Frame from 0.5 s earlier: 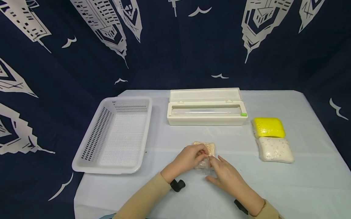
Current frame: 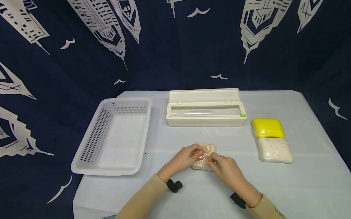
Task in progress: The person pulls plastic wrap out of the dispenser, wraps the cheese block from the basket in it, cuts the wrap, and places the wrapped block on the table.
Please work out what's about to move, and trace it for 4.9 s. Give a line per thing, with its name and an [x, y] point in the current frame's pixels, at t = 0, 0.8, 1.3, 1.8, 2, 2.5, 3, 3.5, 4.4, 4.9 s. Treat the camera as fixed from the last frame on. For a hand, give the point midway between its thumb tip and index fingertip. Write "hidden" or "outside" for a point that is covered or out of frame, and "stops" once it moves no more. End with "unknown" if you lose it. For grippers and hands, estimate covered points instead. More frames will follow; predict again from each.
plastic-wrapped pale speckled cheese block: [203, 157] [203, 157] [203, 156] [203, 156] [204, 149] [206, 155] [204, 160] [205, 160] [207, 157] [206, 157]
left hand: [208, 154] [202, 157] [199, 153] [197, 146] [197, 140] [200, 157] [198, 169] [205, 179] [200, 165] [190, 151]
right hand: [211, 164] [211, 158] [213, 155] [216, 146] [218, 142] [221, 161] [219, 167] [215, 147] [222, 158] [215, 159]

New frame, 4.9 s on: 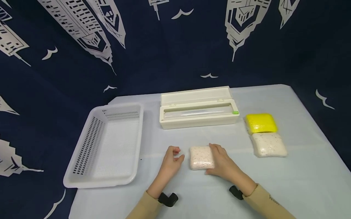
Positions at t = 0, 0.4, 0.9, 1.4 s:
plastic-wrapped pale speckled cheese block: [202, 158] [211, 157] [277, 167] [281, 169]
left hand: [186, 153] [182, 147] [185, 148] [186, 148]
right hand: [212, 158] [220, 157] [287, 169] [292, 168]

